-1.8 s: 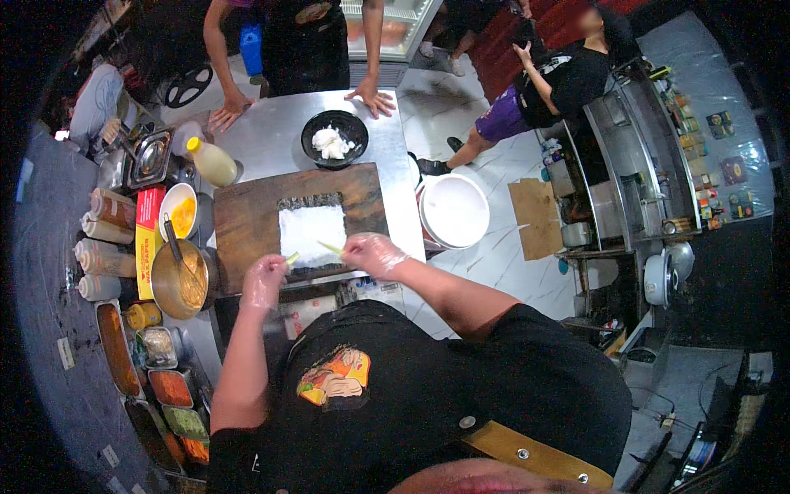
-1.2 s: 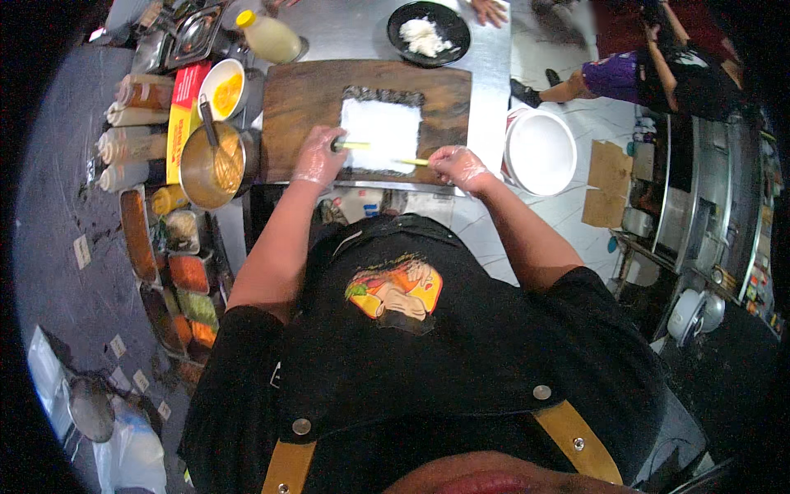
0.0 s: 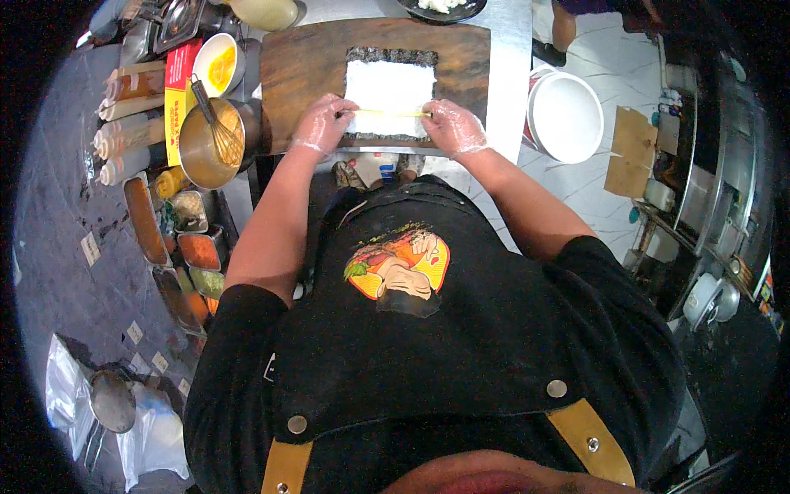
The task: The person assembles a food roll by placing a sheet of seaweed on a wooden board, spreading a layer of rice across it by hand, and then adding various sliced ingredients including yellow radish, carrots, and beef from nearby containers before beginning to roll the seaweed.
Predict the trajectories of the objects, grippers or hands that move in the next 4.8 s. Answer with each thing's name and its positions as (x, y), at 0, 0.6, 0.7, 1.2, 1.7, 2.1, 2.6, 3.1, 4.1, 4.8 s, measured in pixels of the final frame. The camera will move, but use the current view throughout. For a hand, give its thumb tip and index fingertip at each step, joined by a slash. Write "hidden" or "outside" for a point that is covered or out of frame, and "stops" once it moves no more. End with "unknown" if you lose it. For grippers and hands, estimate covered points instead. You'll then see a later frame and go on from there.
orange carrot stick: hidden hidden hidden hidden hidden hidden hidden (216, 314) (402, 103) (413, 110)
orange carrot stick: hidden hidden hidden hidden hidden hidden hidden (217, 315) (348, 110) (360, 106)
left hand: (352, 114)/(354, 110) (363, 107)/(359, 104) (364, 104)/(362, 102) (321, 157)/(320, 150) (236, 309)/(238, 305) (239, 299)/(234, 294) (238, 297)/(236, 295) (219, 303)/(223, 304) (336, 111)/(337, 107) (353, 103)/(350, 98)
right hand: (425, 119)/(427, 113) (430, 111)/(433, 108) (430, 109)/(434, 106) (463, 95)/(470, 93) (433, 129)/(440, 126) (402, 134)/(406, 135) (413, 140)/(415, 141) (400, 145)/(407, 142) (413, 108)/(419, 104) (429, 109)/(431, 113)

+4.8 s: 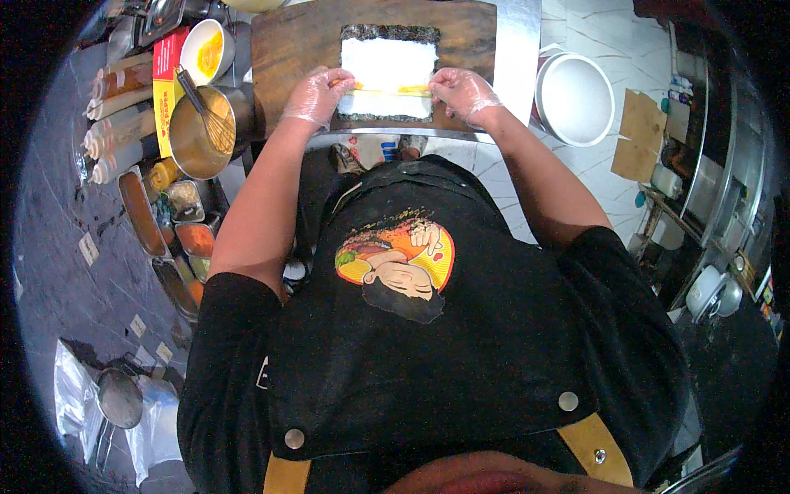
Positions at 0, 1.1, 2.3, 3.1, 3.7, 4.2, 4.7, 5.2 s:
orange carrot stick: hidden hidden hidden hidden (224, 288) (223, 201) (385, 87) (386, 88)
left hand: (349, 82)/(346, 77) (351, 80)/(350, 76) (235, 286)/(235, 285) (232, 273)/(228, 272) (225, 284)/(229, 286) (222, 217)/(224, 209) (373, 83)/(370, 80) (373, 86)/(369, 81)
right hand: (430, 87)/(433, 92) (429, 88)/(435, 85) (446, 107)/(453, 108) (434, 118)/(441, 117) (454, 118)/(457, 118) (457, 120)/(467, 122) (470, 115)/(476, 115) (461, 109)/(467, 108)

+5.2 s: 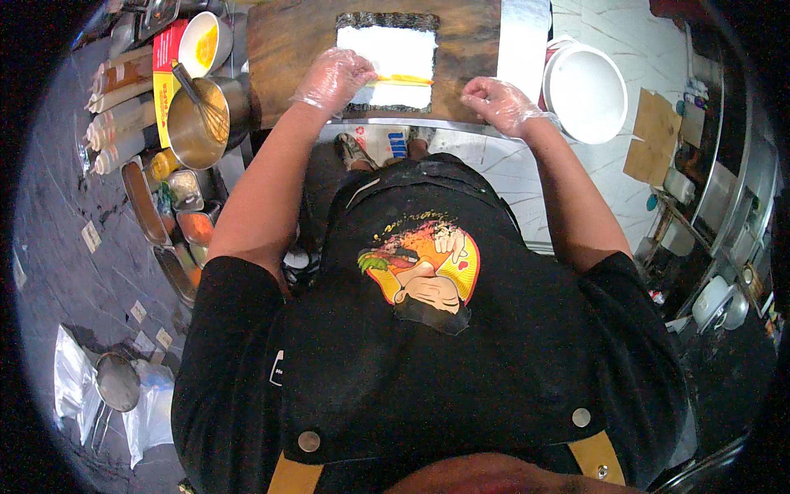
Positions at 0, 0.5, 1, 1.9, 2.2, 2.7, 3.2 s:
orange carrot stick: (413, 79) (416, 79) (411, 80) (410, 79) (408, 79) (395, 78) (375, 77)
orange carrot stick: (385, 78) (388, 77) (384, 79) (387, 80) (387, 79) (375, 76) (369, 78)
left hand: (372, 75)/(368, 70) (374, 78)/(369, 72) (370, 82)/(366, 70) (380, 81)/(370, 74) (376, 86)/(371, 76) (363, 88)/(364, 70) (363, 86)/(364, 72)
right hand: (462, 100)/(469, 99) (439, 88)/(443, 79) (430, 84)/(431, 75) (429, 82)/(431, 76) (426, 86)/(427, 76) (406, 81)/(406, 70) (390, 78)/(388, 71)

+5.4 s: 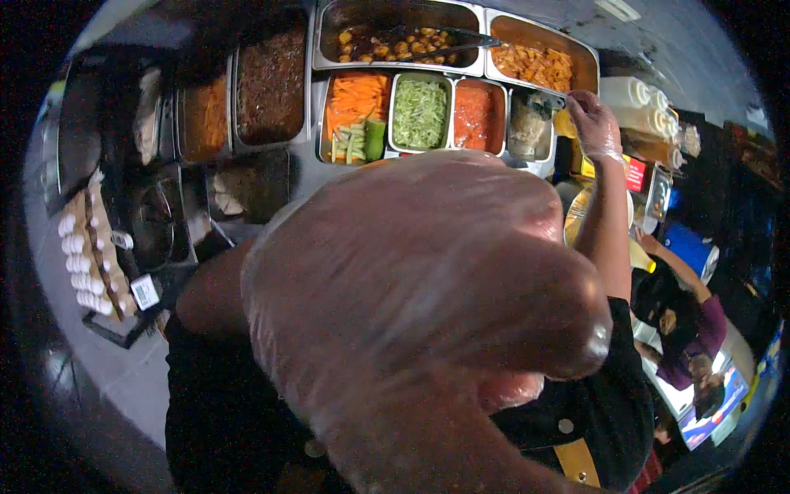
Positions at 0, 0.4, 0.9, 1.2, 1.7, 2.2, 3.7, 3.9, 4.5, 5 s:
left hand: (531, 427)/(611, 451) (438, 241)/(471, 191) (370, 288)/(353, 277) (366, 312)/(361, 310) (349, 384)/(354, 379) (305, 440)/(306, 429) (251, 414)/(244, 404) (266, 353)/(260, 335) (397, 211)/(393, 204) (355, 222)/(354, 219)
right hand: (569, 98)/(571, 97) (610, 109)/(606, 102) (548, 170)/(543, 160) (490, 166)/(482, 151) (407, 250)/(394, 246) (420, 247)/(413, 236) (402, 265)/(405, 251) (426, 244)/(421, 227) unknown

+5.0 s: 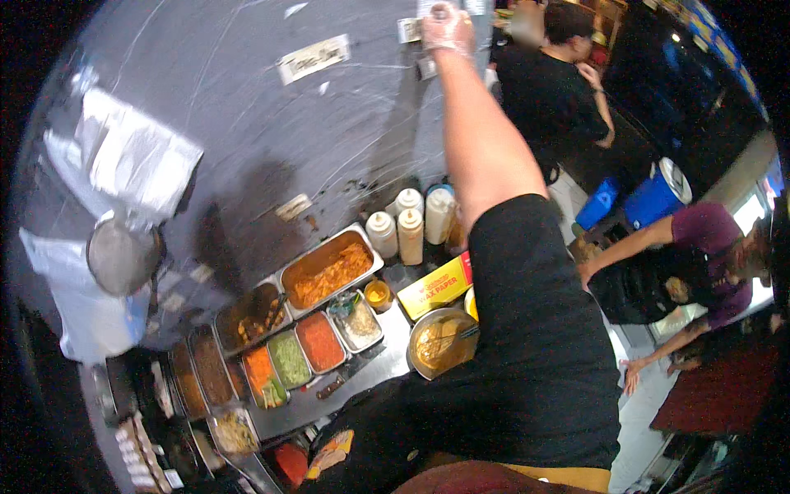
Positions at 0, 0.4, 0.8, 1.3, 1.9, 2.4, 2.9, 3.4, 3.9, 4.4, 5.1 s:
clump of kimchi: hidden hidden hidden hidden hidden hidden (358, 258) (350, 246) (329, 254) (411, 398) (521, 420)
left hand: (292, 433)/(297, 433) outside/(306, 492) (274, 459)/(275, 459) (216, 373)/(209, 362) (198, 369)/(196, 359) (201, 401)/(200, 397) (243, 451)/(241, 447) (236, 434)/(237, 429) (233, 410)/(232, 404) (376, 400)/(383, 387) (513, 403)/(513, 398)
right hand: (435, 11)/(443, 9) (375, 155)/(389, 158) (315, 356)/(325, 352) (331, 407)/(343, 396) (353, 405)/(366, 398) (363, 253)/(364, 242) (358, 273)/(361, 259) (345, 255)/(345, 249) (333, 253)/(327, 248) (414, 404)/(411, 388) (530, 427)/(526, 422)

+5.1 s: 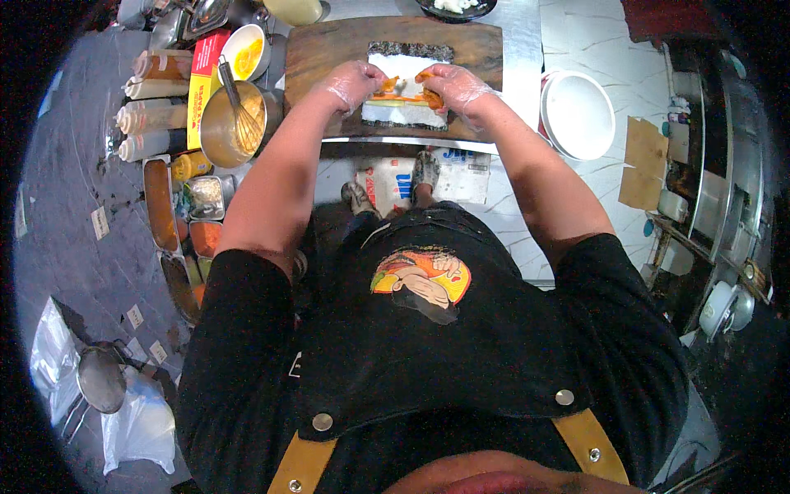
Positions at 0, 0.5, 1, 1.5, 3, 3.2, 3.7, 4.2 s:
clump of kimchi: (416, 88) (391, 90) (419, 88) (415, 90) (426, 87) stops
small pinch of kimchi: hidden hidden hidden hidden hidden hidden (186, 164) (161, 172)
left hand: (380, 83)/(380, 80) (377, 87)/(379, 81) (399, 89)/(403, 82) (393, 90)/(402, 83) (188, 173)/(184, 169) (189, 167)/(186, 162) (186, 166)/(187, 165) (157, 178)/(161, 174)
right hand: (422, 82)/(417, 83) (408, 98)/(393, 85) (439, 86)/(427, 74) (439, 88)/(419, 75) (451, 122)/(454, 108) (460, 137)/(463, 123) (470, 149)/(475, 136) (463, 149)/(471, 136)

